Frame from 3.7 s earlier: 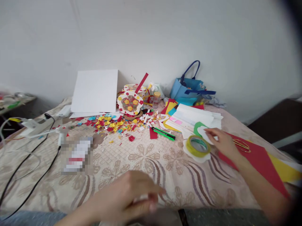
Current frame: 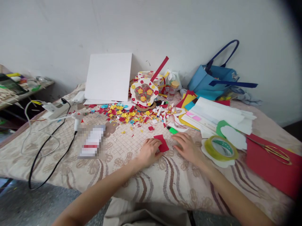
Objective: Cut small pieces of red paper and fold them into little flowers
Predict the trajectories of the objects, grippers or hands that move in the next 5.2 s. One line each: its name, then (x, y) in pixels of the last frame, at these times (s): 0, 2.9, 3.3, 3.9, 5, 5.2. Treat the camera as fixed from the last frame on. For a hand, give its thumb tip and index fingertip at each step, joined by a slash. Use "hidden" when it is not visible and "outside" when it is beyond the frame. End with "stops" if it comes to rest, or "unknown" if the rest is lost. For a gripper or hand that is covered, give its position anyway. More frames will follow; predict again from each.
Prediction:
small red paper piece: (161, 143) (157, 141) (156, 137) (156, 137) (146, 130) (145, 130)
gold-handled scissors: (271, 150) hidden (263, 132) (166, 134) (158, 146) (157, 147)
left hand: (163, 154)/(164, 146) (159, 142)/(157, 141) (158, 138)/(155, 138) (155, 139)/(154, 138) (146, 132)/(148, 132) (146, 132)/(148, 132)

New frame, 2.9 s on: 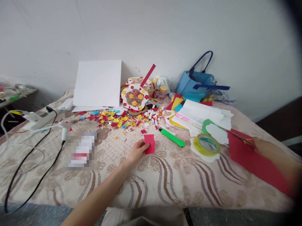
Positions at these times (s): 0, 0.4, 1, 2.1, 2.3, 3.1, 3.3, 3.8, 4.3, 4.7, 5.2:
small red paper piece: (150, 144) (148, 140) (147, 140) (137, 134) (137, 133) (138, 134) stops
gold-handled scissors: hidden (235, 128) (154, 136) (146, 147) (146, 147) stops
left hand: (151, 144)/(149, 144) (150, 140)/(147, 141) (148, 142)/(146, 141) (138, 135)/(140, 136) (139, 136)/(140, 136) (139, 136)/(140, 136) stops

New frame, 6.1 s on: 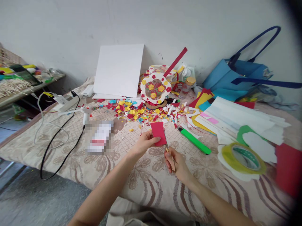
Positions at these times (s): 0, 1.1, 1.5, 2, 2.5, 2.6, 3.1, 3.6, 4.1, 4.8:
green utility knife: (194, 141) (194, 141) (194, 141) (194, 141) (194, 136) (200, 126) (202, 126) (204, 129) stops
small red paper piece: (159, 134) (162, 138) (163, 138) (156, 131) (156, 131) (156, 131) (162, 130) (166, 137) (170, 135) (171, 136)
gold-handled scissors: (168, 151) (172, 150) (172, 150) (176, 141) (179, 143) stops
left hand: (162, 139)/(162, 136) (165, 144)/(165, 144) (166, 145)/(167, 145) (159, 136)/(159, 135) (160, 136)/(159, 135) (161, 136)/(161, 135) (165, 135)/(165, 135) (168, 141)/(166, 142) (164, 143)/(167, 139) (168, 142)/(165, 142)
right hand: (165, 151)/(166, 158) (168, 149)/(167, 156) (167, 149)/(167, 157) (176, 145)/(178, 146) (197, 139)/(198, 138) (202, 133)/(200, 134) (203, 130)/(205, 123) (175, 144)/(167, 140) (176, 143)/(173, 138) (172, 141)/(173, 143)

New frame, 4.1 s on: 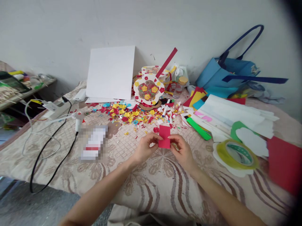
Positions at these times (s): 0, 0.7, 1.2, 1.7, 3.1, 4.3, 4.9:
small red paper piece: (164, 137) (165, 137) (162, 138) (162, 139) (163, 137) (160, 144) (158, 143)
left hand: (159, 146)/(162, 141) (163, 144)/(159, 144) (163, 144)/(158, 143) (163, 144)/(156, 134) (164, 143)/(161, 147) (162, 144)/(160, 140) (159, 143)/(156, 143)
right hand: (171, 145)/(168, 139) (167, 143)/(168, 144) (166, 143)/(167, 144) (167, 142)/(169, 138) (165, 143)/(166, 148) (167, 145)/(170, 151) (176, 141)/(178, 143)

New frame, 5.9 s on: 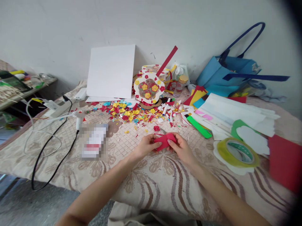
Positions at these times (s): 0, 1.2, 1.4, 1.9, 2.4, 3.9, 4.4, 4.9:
small red paper piece: (164, 141) (162, 139) (162, 140) (163, 140) (161, 138) (160, 145) (158, 146) (155, 149)
right hand: (168, 140)/(167, 137) (167, 142)/(166, 144) (170, 138)/(168, 143) (170, 140)/(168, 140) (174, 135)/(168, 138) (166, 142)/(167, 148) (164, 144)/(168, 151) (162, 150)/(165, 154)

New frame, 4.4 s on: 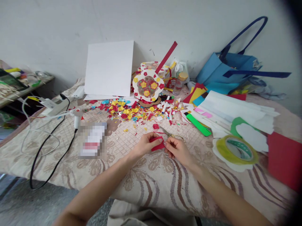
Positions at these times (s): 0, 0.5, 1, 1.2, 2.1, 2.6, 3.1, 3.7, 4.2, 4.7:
small red paper piece: (158, 144) (154, 147) (156, 137) (156, 136) (150, 128) (146, 127) (149, 128) stops
gold-handled scissors: (170, 135) (170, 135) (173, 138) (173, 137) (166, 144) (162, 144) stops
left hand: (162, 140)/(160, 142) (159, 138)/(157, 143) (161, 139)/(158, 140) (159, 137)/(157, 138) (151, 130)/(150, 131) (148, 128)/(148, 129) (153, 131)/(151, 131) (155, 133)/(153, 132) stops
right hand: (163, 143)/(167, 149) (162, 148)/(165, 152) (173, 142)/(176, 140) (177, 141)/(181, 141) (178, 143)/(164, 154) (176, 145)/(162, 157) (175, 144)/(163, 156) (171, 144)/(165, 156) (170, 144)/(164, 157) (169, 147)/(164, 158)

